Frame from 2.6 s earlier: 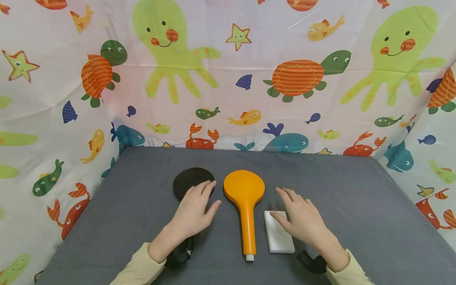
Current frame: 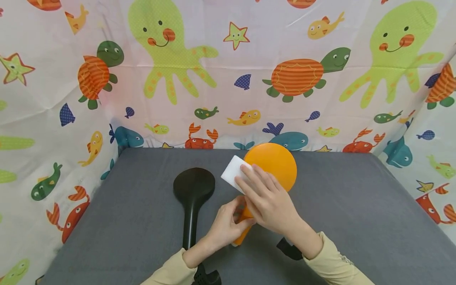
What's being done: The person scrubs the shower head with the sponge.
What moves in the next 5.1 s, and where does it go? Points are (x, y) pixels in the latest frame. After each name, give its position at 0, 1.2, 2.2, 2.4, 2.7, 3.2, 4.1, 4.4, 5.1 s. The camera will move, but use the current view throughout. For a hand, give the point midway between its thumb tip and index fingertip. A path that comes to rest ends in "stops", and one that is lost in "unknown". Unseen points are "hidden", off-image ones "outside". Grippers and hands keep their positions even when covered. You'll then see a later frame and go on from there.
orange shower head: (266, 179) (253, 188) (253, 175) (255, 184) (253, 182) (256, 183) (251, 177) (248, 177) (251, 185)
white sponge: (239, 175) (264, 151) (237, 180) (272, 143) (260, 156) (284, 139) (248, 177) (273, 156) (276, 156)
left hand: (257, 208) (253, 206) (251, 203) (256, 205) (255, 203) (255, 204) (252, 199) (252, 199) (254, 203)
right hand: (245, 184) (263, 163) (245, 189) (270, 156) (262, 169) (282, 150) (256, 187) (274, 169) (275, 168)

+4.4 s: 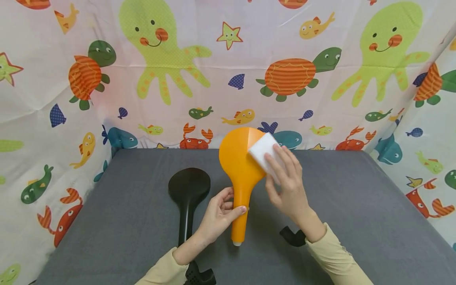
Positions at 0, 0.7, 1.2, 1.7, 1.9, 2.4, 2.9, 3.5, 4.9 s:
orange shower head: (242, 176) (245, 183) (243, 190) (248, 181) (244, 180) (253, 186) (251, 182) (250, 175) (250, 180)
white sponge: (266, 154) (269, 155) (249, 174) (277, 142) (270, 158) (280, 141) (289, 160) (292, 156) (291, 151)
left hand: (247, 197) (249, 202) (250, 202) (253, 206) (250, 203) (253, 208) (249, 203) (243, 193) (237, 192)
right hand: (267, 167) (269, 167) (255, 184) (281, 151) (269, 169) (286, 148) (294, 161) (297, 157) (296, 152)

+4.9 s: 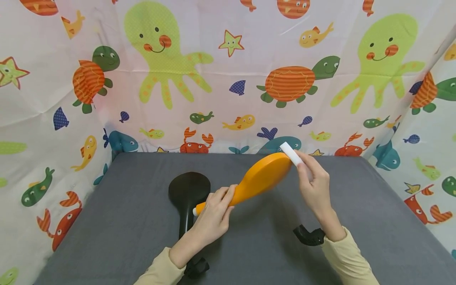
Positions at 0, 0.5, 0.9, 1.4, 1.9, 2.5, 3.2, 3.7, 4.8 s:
orange shower head: (251, 184) (251, 188) (251, 189) (250, 190) (249, 191) (243, 193) (247, 190) (249, 191) (246, 187)
white sponge: (291, 156) (283, 157) (275, 159) (279, 158) (268, 162) (251, 171) (260, 162) (264, 160) (267, 168)
left hand: (238, 196) (238, 198) (239, 199) (238, 199) (238, 198) (237, 198) (238, 197) (241, 198) (248, 202)
right hand: (297, 157) (286, 160) (279, 164) (279, 163) (266, 171) (251, 181) (259, 173) (265, 171) (267, 177)

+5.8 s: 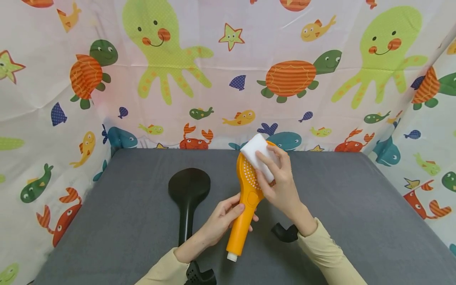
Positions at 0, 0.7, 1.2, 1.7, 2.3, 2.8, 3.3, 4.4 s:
orange shower head: (251, 192) (249, 189) (249, 188) (246, 184) (246, 186) (242, 180) (240, 176) (228, 167)
white sponge: (259, 155) (268, 146) (264, 155) (260, 170) (254, 169) (245, 181) (241, 177) (226, 228)
left hand: (252, 199) (250, 197) (250, 197) (247, 195) (248, 196) (242, 192) (239, 189) (230, 179)
right hand: (258, 163) (264, 154) (264, 163) (263, 175) (255, 176) (246, 190) (242, 191) (233, 234)

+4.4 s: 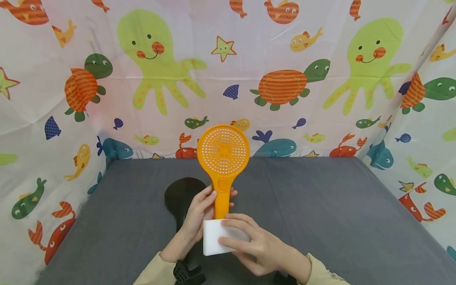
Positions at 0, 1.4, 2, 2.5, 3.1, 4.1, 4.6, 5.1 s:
white sponge: (222, 237) (225, 226) (241, 189) (230, 213) (220, 238) (222, 231) (226, 207) (230, 190)
left hand: (225, 187) (226, 190) (233, 194) (230, 192) (227, 191) (229, 195) stops
right hand: (229, 242) (230, 234) (241, 201) (236, 221) (228, 242) (230, 234) (231, 218) (232, 206)

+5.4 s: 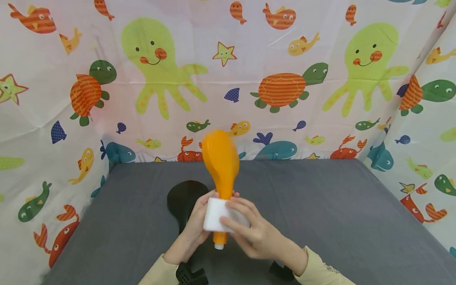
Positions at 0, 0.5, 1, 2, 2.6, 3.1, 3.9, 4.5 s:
white sponge: (222, 216) (235, 184) (219, 234) (230, 186) (219, 235) (223, 219) (223, 231) (231, 209)
right hand: (228, 226) (234, 199) (227, 238) (232, 199) (228, 238) (230, 227) (230, 236) (234, 216)

